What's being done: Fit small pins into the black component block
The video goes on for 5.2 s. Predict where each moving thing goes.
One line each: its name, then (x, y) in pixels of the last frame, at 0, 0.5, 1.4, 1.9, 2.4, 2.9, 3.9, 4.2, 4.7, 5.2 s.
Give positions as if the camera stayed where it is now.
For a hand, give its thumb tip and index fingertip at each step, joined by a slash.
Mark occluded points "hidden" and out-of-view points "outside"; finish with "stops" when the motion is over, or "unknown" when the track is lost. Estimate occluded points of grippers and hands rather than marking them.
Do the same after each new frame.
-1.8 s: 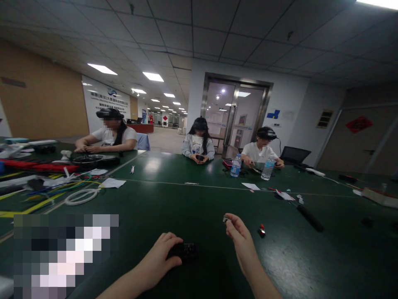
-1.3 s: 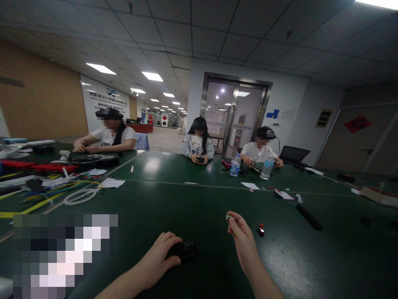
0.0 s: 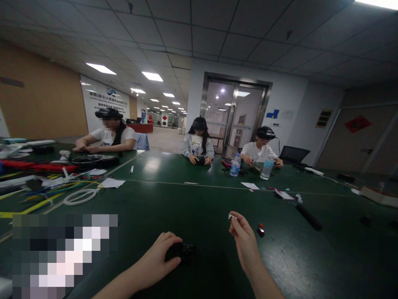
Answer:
small metal pin piece: (231, 217) (229, 217) (226, 218) (221, 219) (204, 232) (187, 249) stops
right hand: (233, 216)/(229, 213) (232, 217)/(229, 213) (229, 218)/(226, 215) (222, 220)/(221, 217) (206, 234)/(203, 230) (192, 257)/(187, 249) (196, 268)/(190, 244) (195, 262)/(190, 244) stops

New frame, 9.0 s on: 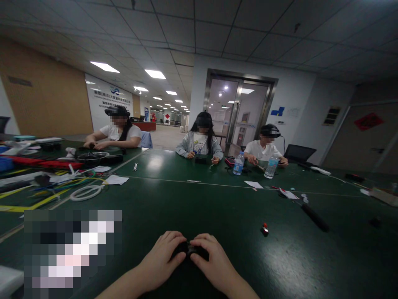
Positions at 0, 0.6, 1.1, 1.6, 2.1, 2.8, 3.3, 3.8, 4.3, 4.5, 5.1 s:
small metal pin piece: (191, 248) (190, 249) (193, 245) (204, 232) (216, 224) (224, 221) (226, 221) (226, 222) (226, 222) (227, 222) (225, 219)
right hand: (193, 257)/(189, 246) (193, 256)/(189, 247) (197, 248)/(194, 239) (207, 235)/(204, 224) (217, 226)/(216, 216) (226, 221)/(225, 215) (230, 221)/(226, 216) (231, 220)/(226, 216) (231, 220)/(226, 216) (232, 220)/(227, 216) (227, 221)/(226, 214)

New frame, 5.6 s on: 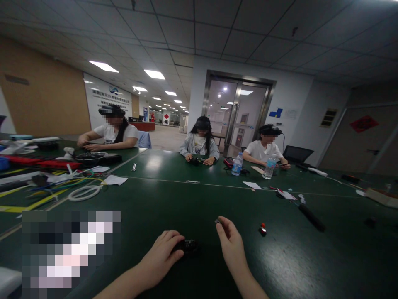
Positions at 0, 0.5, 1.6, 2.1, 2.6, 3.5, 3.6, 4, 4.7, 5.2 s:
small metal pin piece: (218, 221) (200, 234) (190, 249) (190, 251) (190, 248) (190, 250) (189, 250) (190, 248) (189, 246) (189, 244)
right hand: (219, 224)/(218, 217) (203, 239)/(200, 229) (194, 255)/(188, 248) (195, 262)/(188, 248) (197, 261)/(193, 239) (196, 261)/(190, 245) (195, 261)/(189, 248) (196, 260)/(193, 235) (196, 252)/(194, 239) (195, 249)/(193, 238)

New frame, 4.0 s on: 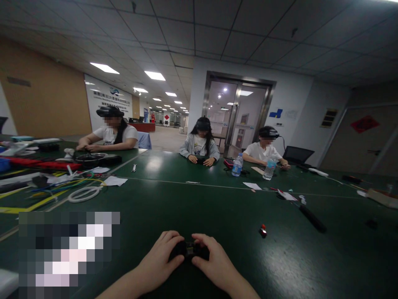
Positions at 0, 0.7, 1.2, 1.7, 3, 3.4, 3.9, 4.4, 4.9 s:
small metal pin piece: (190, 249) (188, 247) (188, 245) (188, 244) (188, 251) (190, 248) (201, 234) (210, 226) (217, 222)
left hand: (180, 258)/(186, 243) (181, 254)/(184, 248) (180, 250)/(184, 239) (180, 248)/(184, 238) (180, 260)/(187, 246) stops
right hand: (196, 262)/(193, 237) (195, 253)/(193, 240) (195, 250)/(192, 240) (196, 248)/(192, 239) (191, 259)/(186, 252) (193, 253)/(189, 244) (204, 238)/(201, 227) (213, 228)/(210, 219) (220, 223)/(216, 216)

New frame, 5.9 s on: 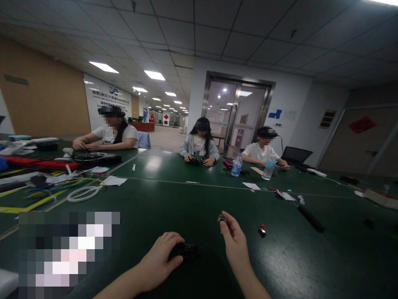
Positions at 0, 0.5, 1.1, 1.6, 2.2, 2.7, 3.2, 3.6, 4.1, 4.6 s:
small metal pin piece: (221, 218) (222, 219) (222, 219) (221, 220) (219, 219) (209, 225) (188, 252) (188, 254) (189, 251) (188, 249)
right hand: (223, 222)/(222, 212) (223, 221)/(223, 213) (223, 222)/(223, 214) (221, 223)/(222, 217) (220, 223)/(219, 217) (209, 231)/(208, 223) (191, 260)/(186, 254) (191, 264)/(185, 255) (200, 261)/(193, 238) (196, 262)/(190, 245)

